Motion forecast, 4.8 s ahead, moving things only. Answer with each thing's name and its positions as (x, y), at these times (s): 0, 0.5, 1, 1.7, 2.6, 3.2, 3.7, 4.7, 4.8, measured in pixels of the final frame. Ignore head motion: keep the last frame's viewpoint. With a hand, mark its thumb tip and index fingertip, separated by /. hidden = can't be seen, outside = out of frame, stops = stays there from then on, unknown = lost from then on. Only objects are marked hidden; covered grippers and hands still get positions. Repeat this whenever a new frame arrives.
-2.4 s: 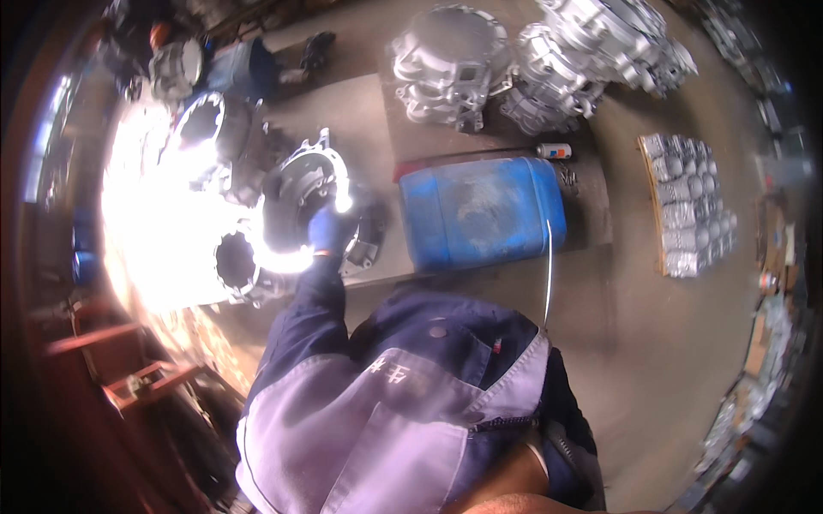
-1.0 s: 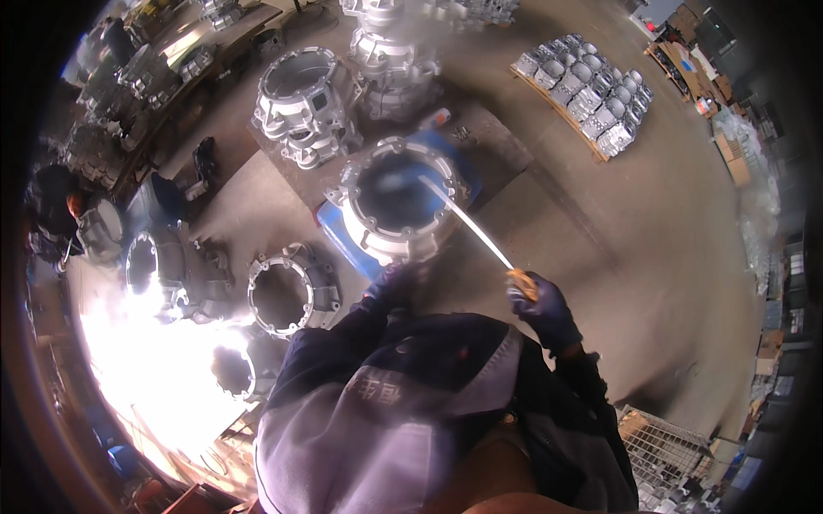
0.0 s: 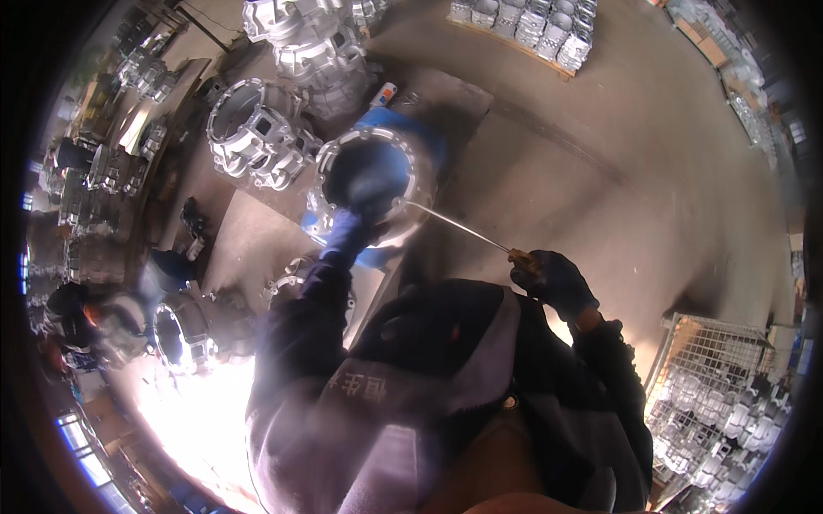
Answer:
silver cast metal housing: (373, 186) (380, 163) (391, 173) (396, 174) (388, 171) (387, 170) (385, 170) stops
long metal file with orange handle: (473, 233) (471, 241) (475, 244) (468, 248) (467, 224) (465, 235) (464, 214) (476, 237) (463, 242)
left hand: (393, 224)/(376, 215) (397, 159)/(399, 157) (408, 199)/(389, 189) (409, 186)/(388, 173) (393, 195)/(371, 190) (393, 194)/(370, 187) (394, 194)/(371, 187) (400, 182)/(393, 170) (391, 174)/(385, 176)
right hand: (519, 270)/(523, 269) (517, 277)/(512, 284) (513, 279)/(504, 280) (489, 296)/(494, 294) (478, 269)/(474, 262) (476, 286)/(474, 270) (481, 271)/(473, 255) (493, 291)/(487, 277) (484, 295)/(478, 280)

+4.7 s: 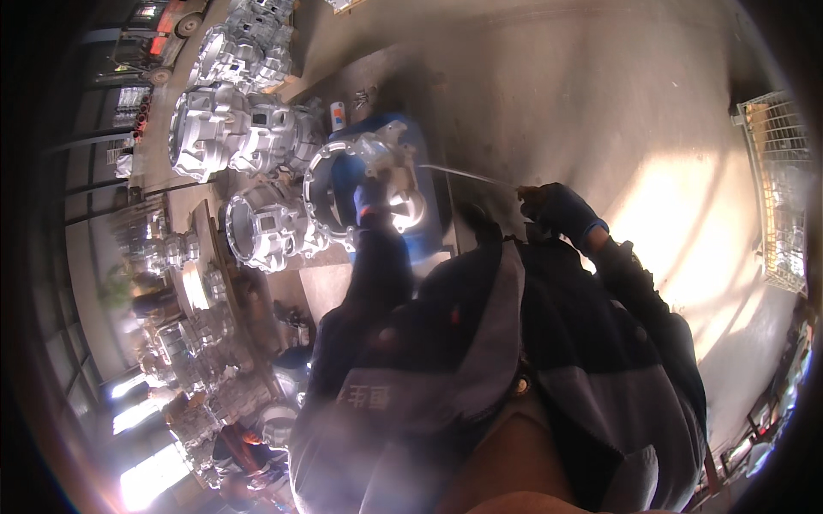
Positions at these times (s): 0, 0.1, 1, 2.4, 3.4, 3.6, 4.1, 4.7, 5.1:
silver cast metal housing: (364, 188) (361, 188) (360, 198) (352, 213) (344, 211) (309, 250) (340, 220) (326, 211) (313, 242)
long metal file with orange handle: (478, 177) (472, 190) (492, 178) (434, 227) (474, 127) (459, 141) (424, 159) (387, 170) (377, 164)
left hand: (393, 177)/(382, 172) (381, 178)/(380, 181) (386, 179)/(377, 181) (382, 308)/(377, 309) (313, 155)/(316, 142) (294, 211)/(291, 179) (317, 222)/(303, 209) (296, 223)/(284, 219) (280, 192)/(264, 175)
right hand: (530, 215)/(518, 204) (525, 223)/(512, 213) (541, 219)/(535, 212) (479, 223)/(478, 203) (459, 156)/(465, 161) (431, 159)/(436, 161) (422, 169)/(422, 168) (424, 168)/(425, 173) (404, 171)/(411, 171)

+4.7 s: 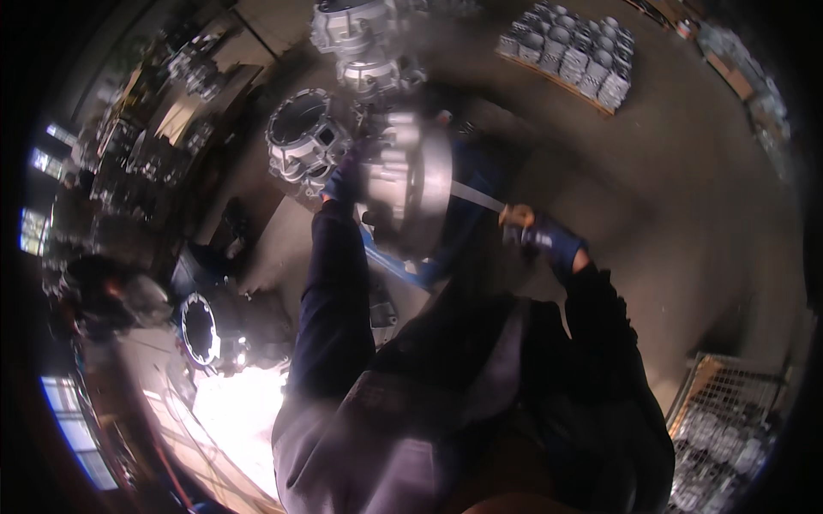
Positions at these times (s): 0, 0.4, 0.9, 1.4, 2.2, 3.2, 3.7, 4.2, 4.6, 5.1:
silver cast metal housing: (403, 180) (414, 195) (419, 187) (418, 190) (422, 196) (421, 199) stops
long metal file with orange handle: (486, 202) (482, 190) (503, 172) (504, 182) (485, 261) (493, 258) (470, 241) (497, 224) (493, 215) (490, 213)
left hand: (362, 162)/(349, 148) (414, 132)/(409, 106) (430, 121)/(417, 109) (440, 117)/(428, 101) (404, 119)/(403, 109) (420, 113)/(419, 106) (413, 115)/(411, 105) (415, 116)/(411, 107) (414, 115)/(412, 103) (415, 123)/(413, 111)
right hand: (515, 226)/(507, 228) (498, 214)/(495, 218) (521, 196)/(517, 200) (523, 211)/(524, 220) (524, 291)/(519, 292) (507, 312)/(505, 310) (504, 288)/(502, 296) (510, 267)/(512, 269) (511, 267)/(513, 259) (515, 264)/(511, 260)

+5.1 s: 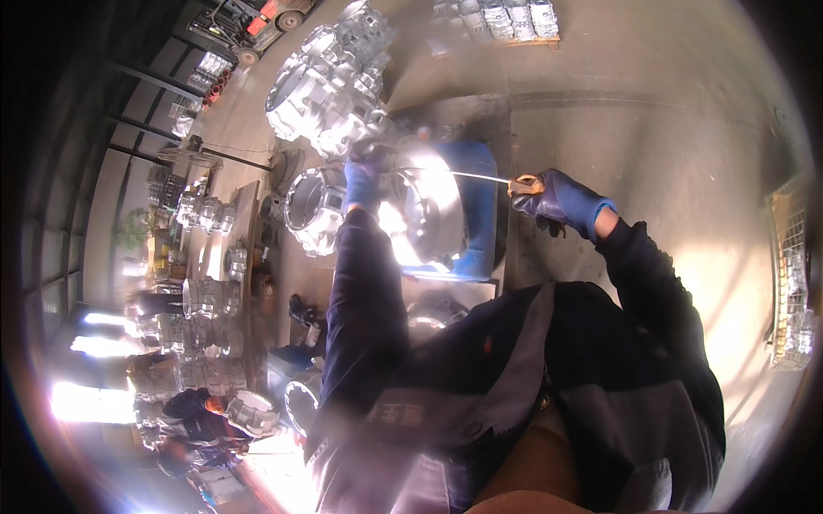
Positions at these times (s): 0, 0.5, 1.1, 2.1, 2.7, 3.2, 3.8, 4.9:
long metal file with orange handle: (473, 176) (475, 181) (471, 171) (470, 147) (475, 146) (471, 149) (468, 152) (481, 156)
left hand: (386, 149)/(379, 142) (382, 153)/(374, 142) (386, 150)/(380, 144) (377, 149)/(371, 148) (376, 150)/(371, 152) (376, 149)/(371, 152) (374, 149)/(368, 152) (371, 153)/(365, 156)
right hand: (518, 204)/(518, 204) (515, 206)/(516, 205) (515, 198)/(520, 202) (492, 165)/(493, 166) (495, 172)/(492, 166) (493, 170)/(497, 174) (491, 175)/(494, 179) (509, 178)/(509, 182)

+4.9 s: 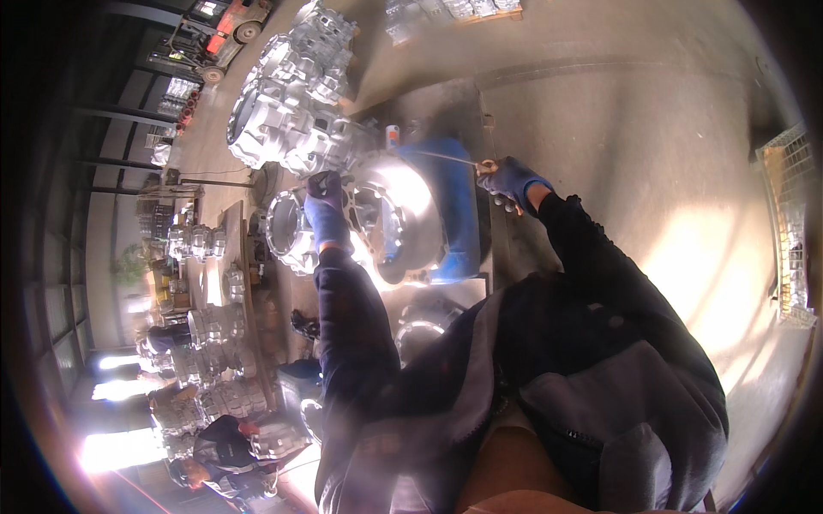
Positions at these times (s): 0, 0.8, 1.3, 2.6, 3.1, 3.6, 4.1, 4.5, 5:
long metal file with orange handle: (447, 158) (445, 160) (452, 162) (455, 165) (462, 178) (473, 188) (479, 189) (483, 215) (489, 231)
left hand: (334, 175)/(329, 177) (329, 176)/(327, 176) (335, 170)/(330, 173) (341, 164)/(338, 163) stops
right hand: (480, 177)/(480, 181) (478, 181)/(478, 187) (481, 181)/(477, 183) (486, 183)/(486, 188) (495, 201)/(494, 203) (502, 206)/(502, 210) (509, 220)/(506, 214) (515, 237)/(514, 231) (517, 252)/(516, 245)

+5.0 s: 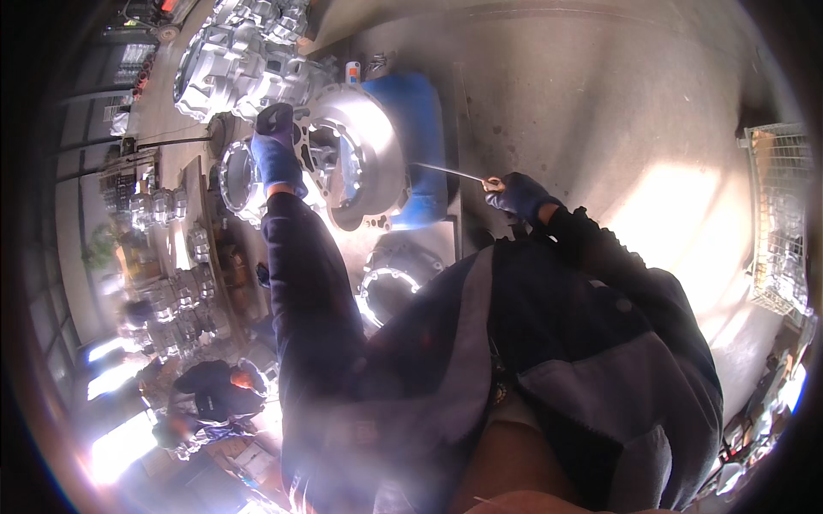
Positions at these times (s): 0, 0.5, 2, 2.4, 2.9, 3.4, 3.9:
long metal file with orange handle: (458, 173) (464, 193) (422, 169) (411, 178) (402, 152) (395, 154) (400, 131)
right hand: (489, 198)/(488, 189) (499, 219)/(494, 209) (493, 217)/(480, 198) (484, 203)/(468, 189) (452, 182)/(440, 168) (447, 186)/(438, 170) (454, 165)/(441, 147)

